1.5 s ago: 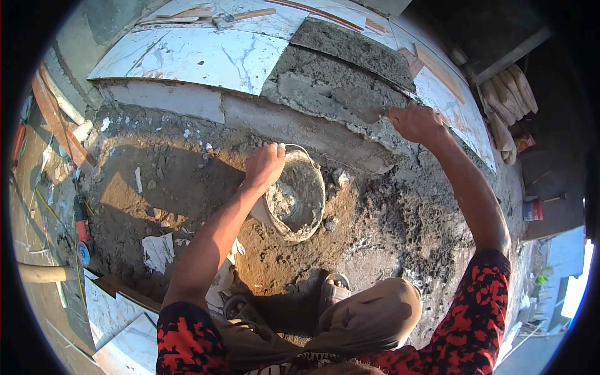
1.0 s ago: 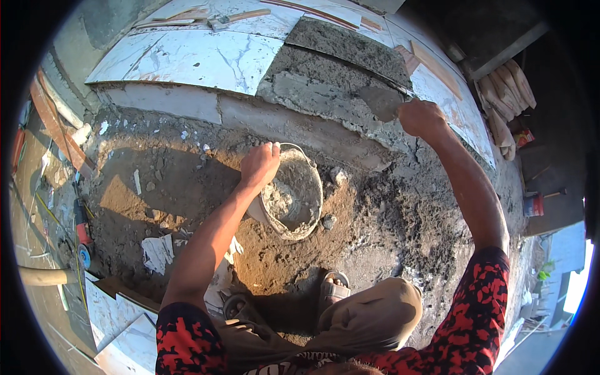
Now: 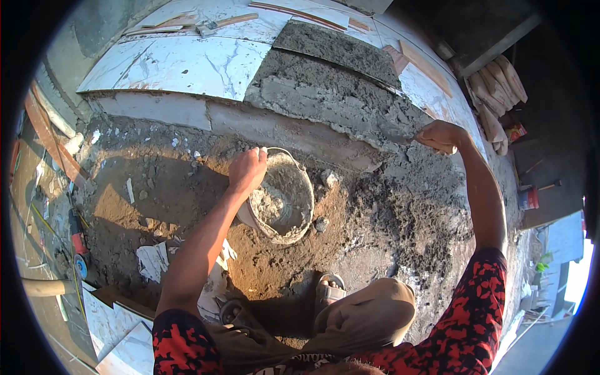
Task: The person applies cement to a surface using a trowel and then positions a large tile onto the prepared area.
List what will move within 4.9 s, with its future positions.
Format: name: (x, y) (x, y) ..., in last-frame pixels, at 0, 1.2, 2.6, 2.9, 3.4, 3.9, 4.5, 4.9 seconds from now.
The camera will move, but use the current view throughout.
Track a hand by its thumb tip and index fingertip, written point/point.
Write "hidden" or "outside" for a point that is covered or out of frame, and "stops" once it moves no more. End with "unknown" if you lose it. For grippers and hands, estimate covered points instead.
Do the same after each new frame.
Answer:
mortar bucket with wire handle: (279, 198) (281, 197) (280, 198) (278, 198) (243, 193) (232, 193) (236, 192) (230, 194)
wooden-handled trowel: (405, 137) (407, 112) (399, 185) (394, 182) (346, 152) (348, 123) (300, 146) (292, 131)
left hand: (264, 149)/(259, 157) (266, 148)/(260, 155) (266, 148)/(257, 152) (256, 149)/(247, 152) (199, 157)/(202, 163) (188, 159)/(189, 165) (193, 155)/(191, 159) (187, 159)/(184, 163)
right hand: (424, 136)/(424, 139) (432, 117)/(432, 117) (396, 212)/(399, 210) (382, 203)/(383, 204) (330, 178)/(342, 174) (335, 165)/(346, 154) (312, 186)/(319, 172) (306, 169)/(312, 160)

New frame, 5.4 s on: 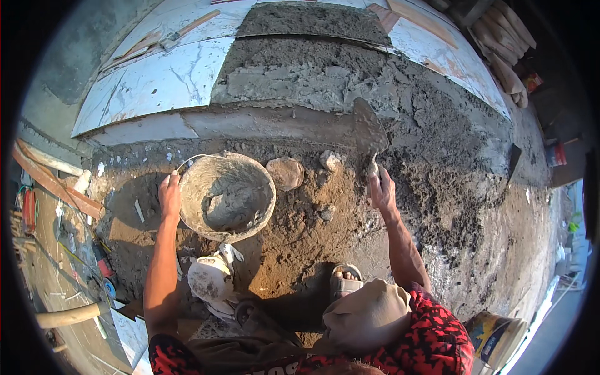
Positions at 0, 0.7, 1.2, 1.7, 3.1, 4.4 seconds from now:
mortar bucket with wire handle: (226, 197) (231, 196) (244, 192) (247, 189) (255, 207) (240, 190)
wooden-handled trowel: (371, 137) (357, 152) (393, 124) (340, 196) (262, 225) (266, 74)
left hand: (173, 173)/(173, 176) (183, 163)/(184, 166) (198, 154)/(194, 157) (206, 149)/(200, 154) (240, 155)/(237, 156) (210, 147)/(212, 157)
right hand: (371, 174)/(370, 171) (361, 181)/(353, 183) (359, 147)/(372, 147) (348, 228)/(352, 219) (289, 235)/(290, 233) (297, 74)/(304, 66)

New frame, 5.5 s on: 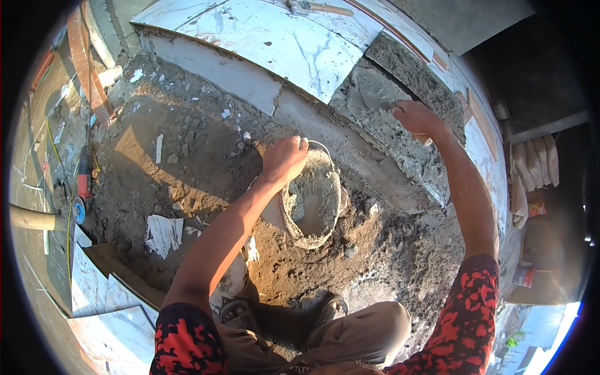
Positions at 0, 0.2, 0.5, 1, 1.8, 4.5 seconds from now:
wooden-handled trowel: (380, 95) (383, 103) (391, 93) (425, 129) (377, 103) (349, 224)
right hand: (397, 109)/(401, 112) (402, 106)/(402, 107) (402, 100)/(406, 104) (440, 147)/(441, 149) (394, 118)/(395, 125) (382, 255)/(368, 248)

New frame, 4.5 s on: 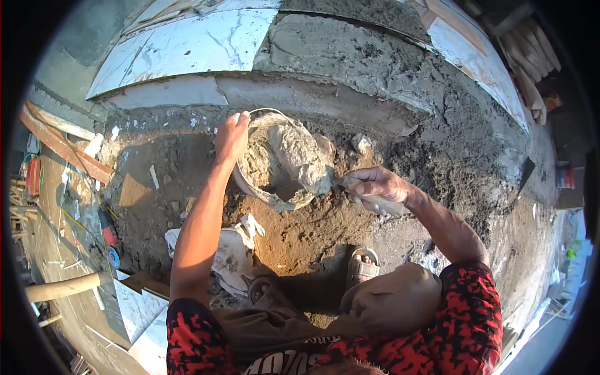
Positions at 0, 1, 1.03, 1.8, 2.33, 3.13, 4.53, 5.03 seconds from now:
mortar bucket with wire handle: (272, 163) (281, 161) (281, 160) (281, 159) (278, 162) hidden (286, 161) (285, 161)
wooden-handled trowel: (313, 167) (426, 74) (424, 71) (426, 60) (389, 62) (402, 59) (388, 72) (426, 71)
right hand: (360, 187)/(349, 185) (432, 81)/(436, 88) (430, 78)/(432, 86) (437, 78)/(444, 77) (414, 78)/(420, 85) (416, 73)/(421, 78) (403, 92)/(407, 99) (451, 95)/(450, 91)

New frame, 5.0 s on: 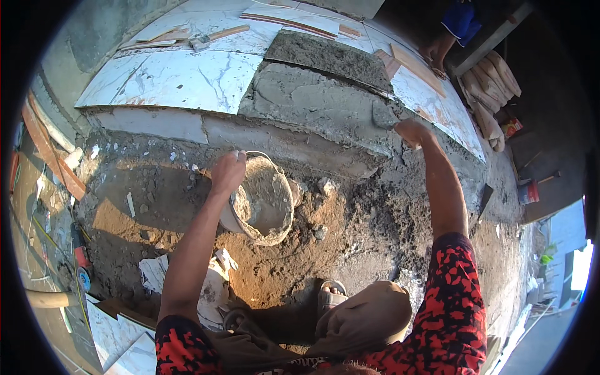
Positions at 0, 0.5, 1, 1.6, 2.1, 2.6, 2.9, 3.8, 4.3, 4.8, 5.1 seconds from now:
mortar bucket with wire handle: (259, 200) (255, 201) (259, 201) (256, 203) (260, 205) (264, 204) (265, 204) (246, 203) (256, 201) stops
wooden-handled trowel: (386, 117) (364, 100) (384, 123) (269, 193) (281, 238) (273, 215) (281, 196) (288, 211) (362, 94) (379, 110) (346, 93)
left hand: (246, 151)/(241, 157) (243, 152)/(238, 158) (243, 151)/(240, 156) (247, 155)/(240, 160) (256, 157)/(247, 161) (263, 156)/(253, 160) (267, 157)/(260, 164) (233, 154)/(231, 161) (232, 155)/(226, 158) (238, 154)/(235, 157) (241, 153)/(236, 158)
right hand: (408, 137)/(408, 134) (374, 107)/(377, 117) (404, 142)/(408, 142) (302, 224)/(288, 208) (311, 256)/(298, 241) (305, 236)/(293, 225) (311, 222)/(299, 205) (339, 228)/(320, 223) (378, 123)/(379, 111) (380, 116)/(375, 121) (360, 96)/(357, 102)

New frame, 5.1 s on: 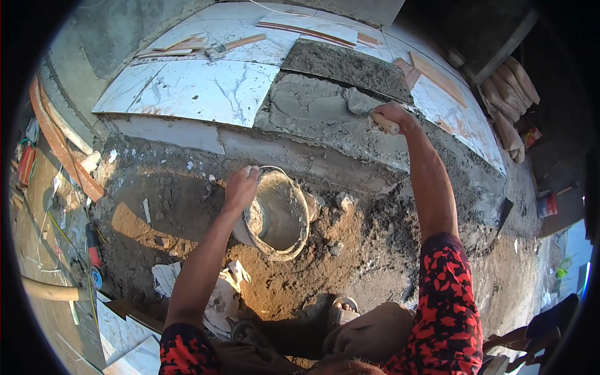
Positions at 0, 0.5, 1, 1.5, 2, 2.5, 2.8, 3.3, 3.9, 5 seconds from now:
mortar bucket with wire handle: (273, 215) (265, 211) (248, 212) (249, 210) (257, 208) (251, 203) (202, 215) (196, 217) stops
wooden-handled trowel: (365, 106) (384, 156) (324, 252) (281, 236) (305, 230) (269, 210) (211, 200) stops
left hand: (257, 167)/(252, 172) (231, 165)/(228, 169) (210, 175)/(210, 177) (208, 179)/(209, 181) (212, 175)/(212, 179) (204, 171)/(204, 176) (146, 199)/(144, 202) (191, 313)/(193, 298) outside (283, 47)/(277, 53)
right hand: (379, 109)/(376, 115) (384, 200)/(387, 184) (345, 270)/(343, 263) (323, 252)/(314, 247) (350, 261)/(335, 244) (300, 210)/(293, 204) (219, 188)/(220, 173) (181, 174)/(168, 206) (479, 311)/(472, 311) (423, 97)/(418, 102)

